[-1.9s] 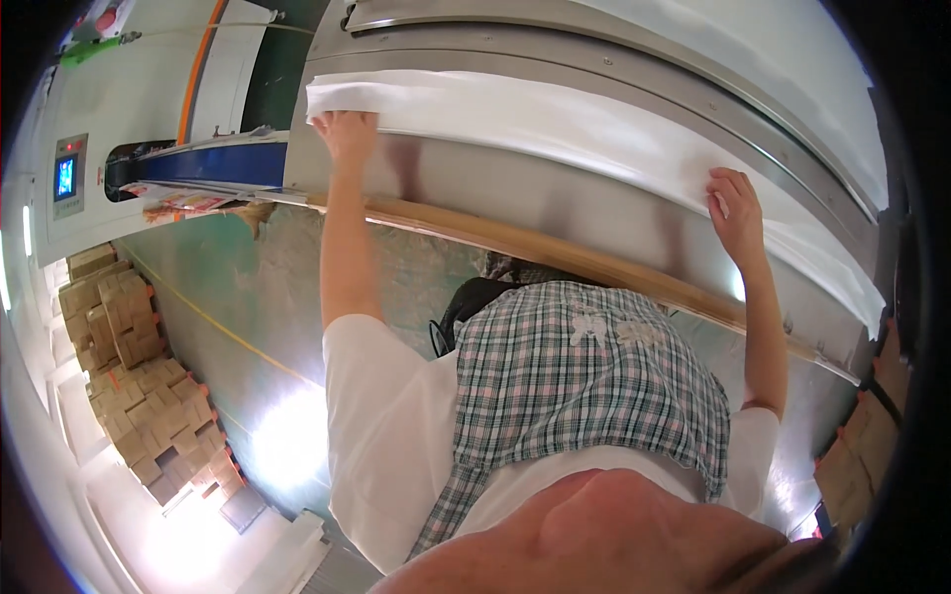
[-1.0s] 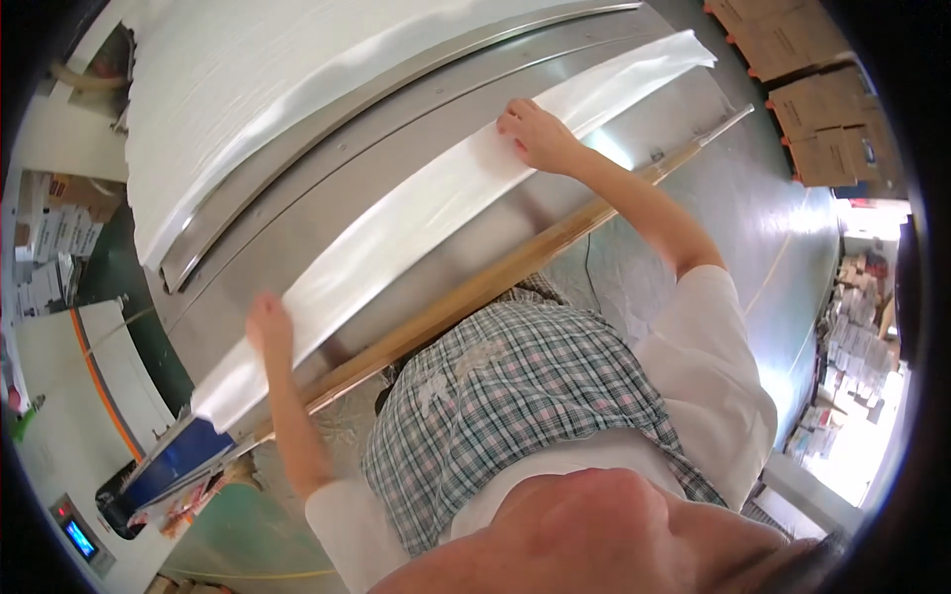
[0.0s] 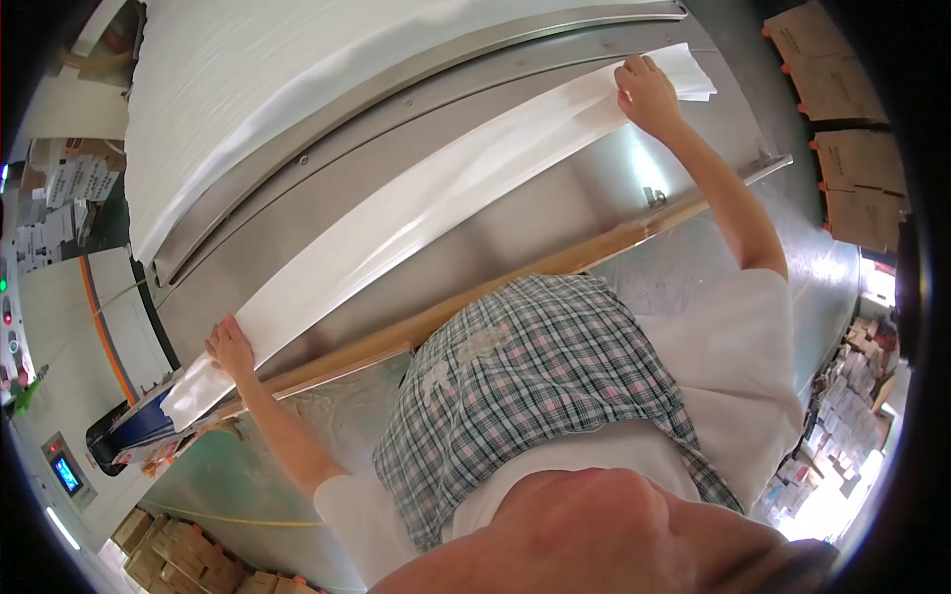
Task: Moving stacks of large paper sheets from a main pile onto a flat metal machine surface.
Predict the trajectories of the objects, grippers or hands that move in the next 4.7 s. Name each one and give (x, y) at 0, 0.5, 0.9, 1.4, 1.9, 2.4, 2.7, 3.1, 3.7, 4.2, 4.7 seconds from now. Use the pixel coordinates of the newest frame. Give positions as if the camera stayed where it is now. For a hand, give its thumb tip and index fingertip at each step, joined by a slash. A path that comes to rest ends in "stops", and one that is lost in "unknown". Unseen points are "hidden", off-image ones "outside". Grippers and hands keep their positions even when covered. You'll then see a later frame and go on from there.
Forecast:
long white paper stack: (416, 205) (430, 199) (441, 195) (436, 198) (463, 184) (436, 184) (395, 230) (286, 378) (217, 425) (156, 429) (93, 414)
right hand: (626, 93)/(622, 80) (590, 114)/(569, 93) (704, 75)/(711, 63) (623, 100)/(606, 87) (711, 78)/(705, 69) (658, 43)/(660, 44) (638, 60)/(640, 60) (581, 142)/(569, 128) (350, 281)/(348, 268) (351, 160)/(354, 168) (251, 168)/(253, 158)

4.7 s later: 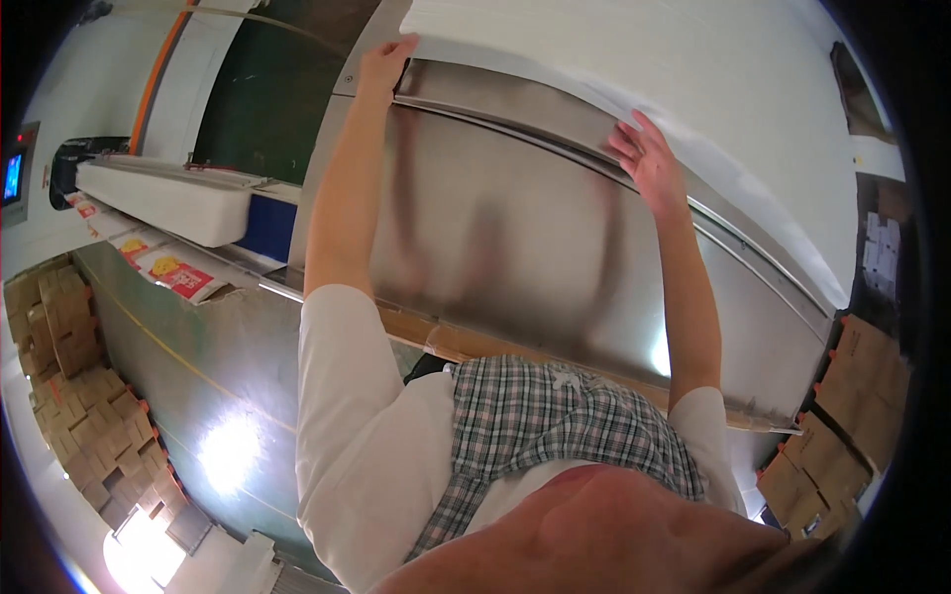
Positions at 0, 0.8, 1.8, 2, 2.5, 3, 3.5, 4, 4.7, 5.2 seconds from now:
long white paper stack: hidden hidden (617, 84) (629, 94) (648, 107) (695, 119) (745, 177) (750, 187) (706, 326) (665, 359)
left hand: (415, 40)/(408, 52) (410, 4)/(406, 2) (509, 24)/(480, 20) (582, 79)/(556, 38) (555, 103)/(562, 45) (504, 79)/(514, 16) (427, 81)/(446, 15) (425, 38)/outside (369, 214)/(357, 164) (353, 274)/(356, 225)
right hand: (646, 137)/(634, 118) (710, 213)/(690, 212) (709, 223)/(691, 234) (671, 179)/(663, 188) (637, 71)/(640, 77) (759, 185)/(765, 164) (825, 286)/(830, 251) (840, 286)/(852, 270) (812, 387)/(824, 373) (788, 408)/(794, 391)

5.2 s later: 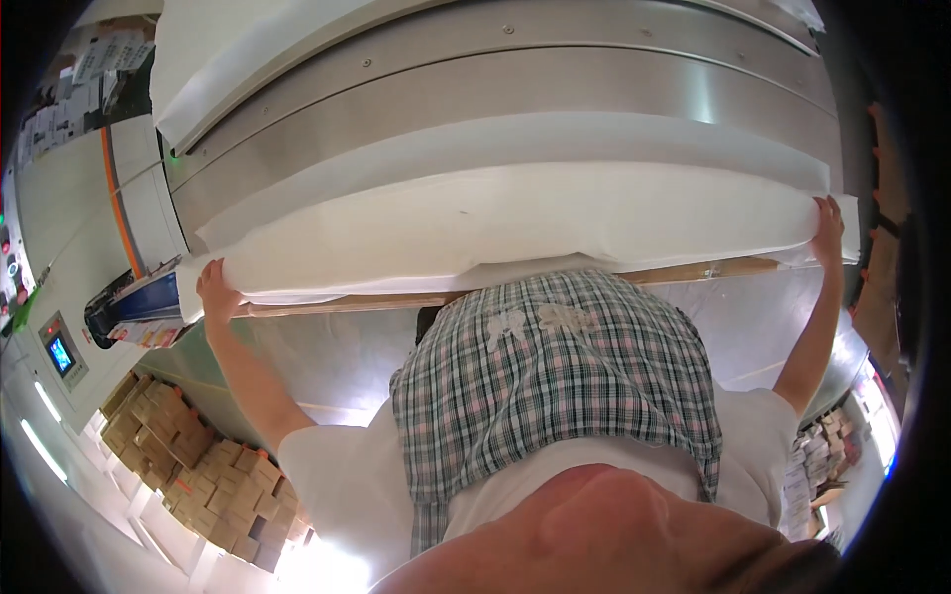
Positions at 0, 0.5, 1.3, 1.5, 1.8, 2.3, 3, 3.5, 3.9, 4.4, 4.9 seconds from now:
long white paper stack: (520, 220) (508, 190) (448, 108) (452, 98) (470, 81) (490, 82) (497, 111) (524, 103) (508, 99) (497, 97) (481, 110)
left hand: (237, 285)/(220, 257) (228, 228)/(242, 214) (259, 226)/(262, 219) (227, 216)/(232, 213) (224, 194)/(214, 199) (283, 145)/(273, 142) (270, 180)/(255, 165) (286, 169)/(271, 162) (277, 167)/(263, 162) (281, 169)/(267, 164) (279, 177)/(265, 171)
right hand: (819, 223)/(817, 196) (826, 192)/(808, 164) (725, 106)/(729, 86) (708, 93)/(715, 76) (710, 90)/(725, 74) (690, 78)/(709, 60) (683, 94)/(689, 63) (834, 124)/(829, 117) (796, 135)/(793, 124) (769, 130)/(767, 107) (833, 116)/(832, 118)

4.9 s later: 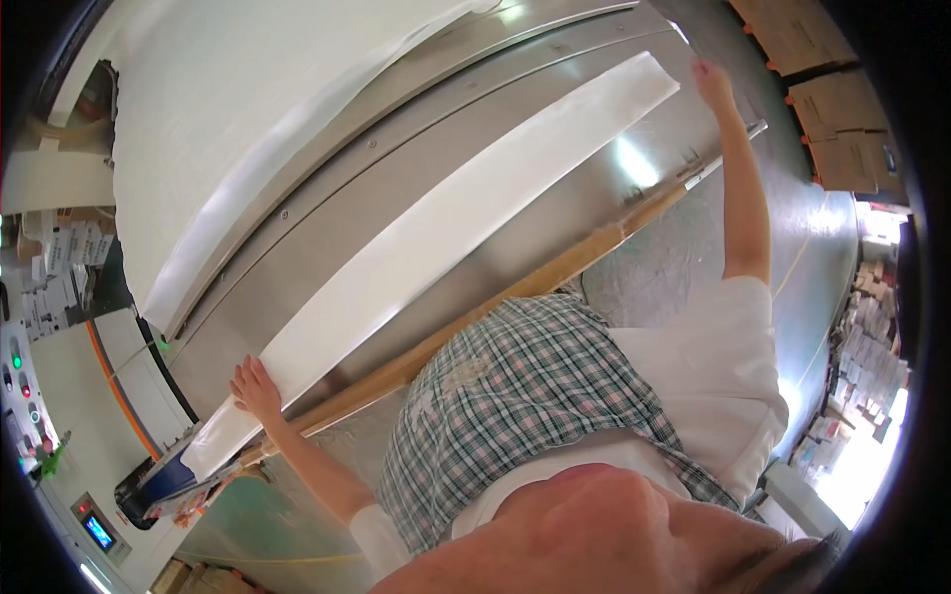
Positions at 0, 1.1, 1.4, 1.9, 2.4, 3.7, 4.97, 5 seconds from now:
long white paper stack: (413, 249) (300, 365) (259, 403) (214, 441) (173, 461) (173, 461) hidden hidden
long white paper stack: hidden hidden hidden hidden hidden (226, 191) (371, 93) (372, 94)
left hand: (257, 362)/(245, 358) (286, 393)/(264, 395) (290, 396)/(270, 397) (257, 396)/(239, 385) (152, 289)/(154, 286) (218, 249)/(195, 216) (197, 309)/(176, 279) (197, 309)/(177, 279)
right hand: (692, 68)/(693, 70) (491, 229)/(475, 215) (380, 315)/(369, 299) (327, 254)/(327, 250) (358, 167)/(364, 178) (261, 207)/(268, 199) (591, 14)/outside (594, 13)/outside

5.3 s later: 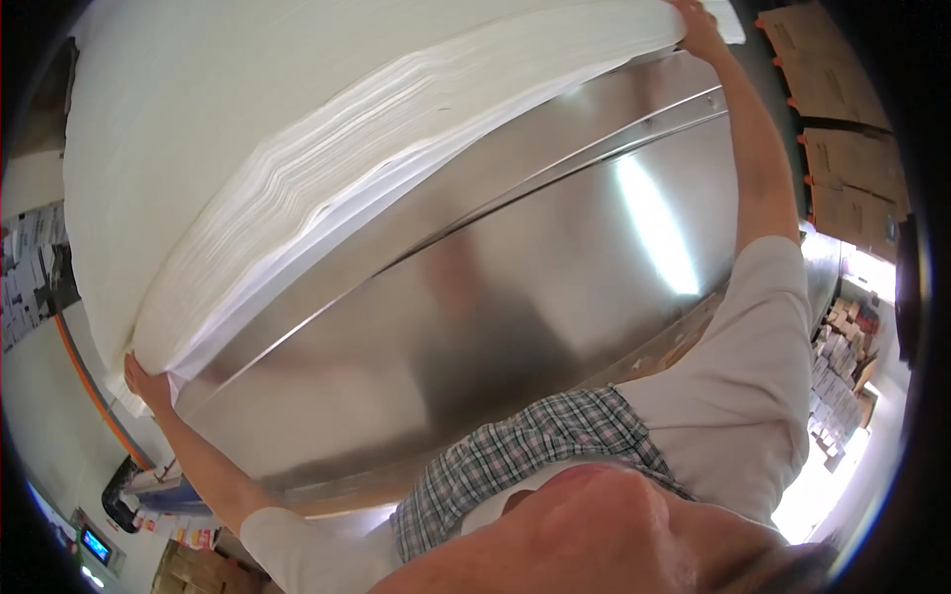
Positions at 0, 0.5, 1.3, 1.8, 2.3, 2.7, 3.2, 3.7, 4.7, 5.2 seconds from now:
long white paper stack: (364, 141) (373, 195) (466, 372) (451, 365) (385, 393) (354, 322) (368, 318) (461, 252) (532, 209) (406, 301)
left hand: (155, 362)/(130, 349) (134, 435)/(105, 433) (248, 487)/(226, 470) (222, 456)/(224, 436) (539, 399)/(547, 374) (297, 408)/(283, 396) (193, 441)/(184, 439) (266, 380)/(262, 377) (321, 338)/(303, 334) (308, 368)/(275, 371)
right hand: (674, 39)/outside (772, 80)/(777, 46) (754, 230)/(746, 204) (756, 177)/(731, 154) (561, 299)/(545, 294) (563, 277)/(550, 274) (544, 302)/(521, 297) (642, 190)/(631, 162) (721, 82)/(717, 73) (681, 124)/(664, 106)

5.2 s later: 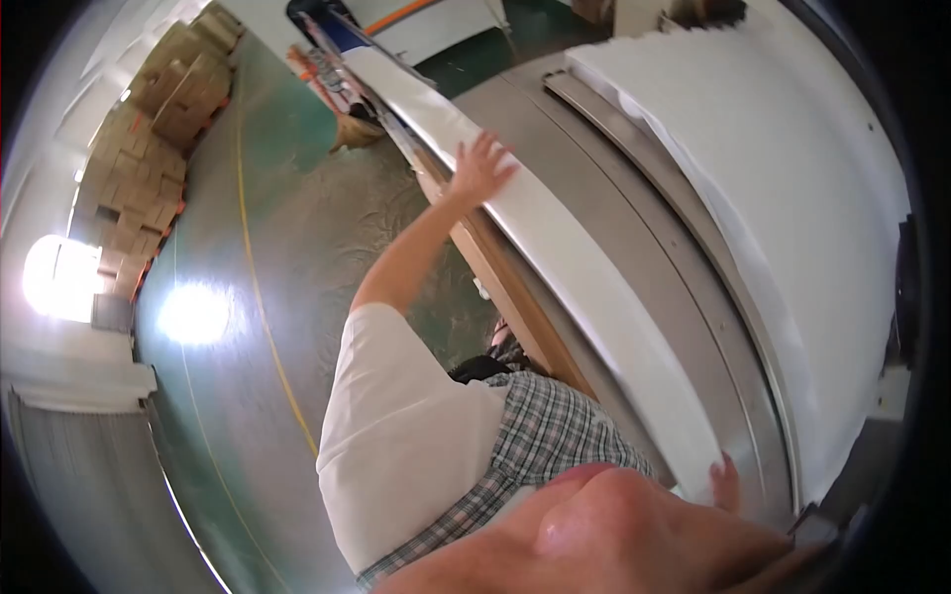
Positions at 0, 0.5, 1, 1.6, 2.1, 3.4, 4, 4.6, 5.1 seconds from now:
long white paper stack: (557, 245) (465, 150) (407, 96) (379, 59) (379, 59) (379, 59) hidden hidden hidden
long white paper stack: hidden hidden hidden hidden (698, 146) (687, 186) (736, 250) (745, 283) (736, 288)
left hand: (510, 172)/(506, 150) (511, 208)/(511, 184) (511, 224)/(521, 193) (552, 88)/(554, 86) (584, 49)/(592, 54) (607, 138)/(627, 107) (568, 116)/(594, 89) (561, 100)/(577, 79) (531, 62)/(546, 32)
right hand: (710, 466)/(718, 451) (612, 339)/(619, 325) (520, 213)/(529, 206) (647, 244)/(648, 248) (633, 232)/(636, 236) (645, 119)/(659, 118) (794, 392)/(814, 362) (816, 452)/(834, 439) (818, 532)/(835, 517)

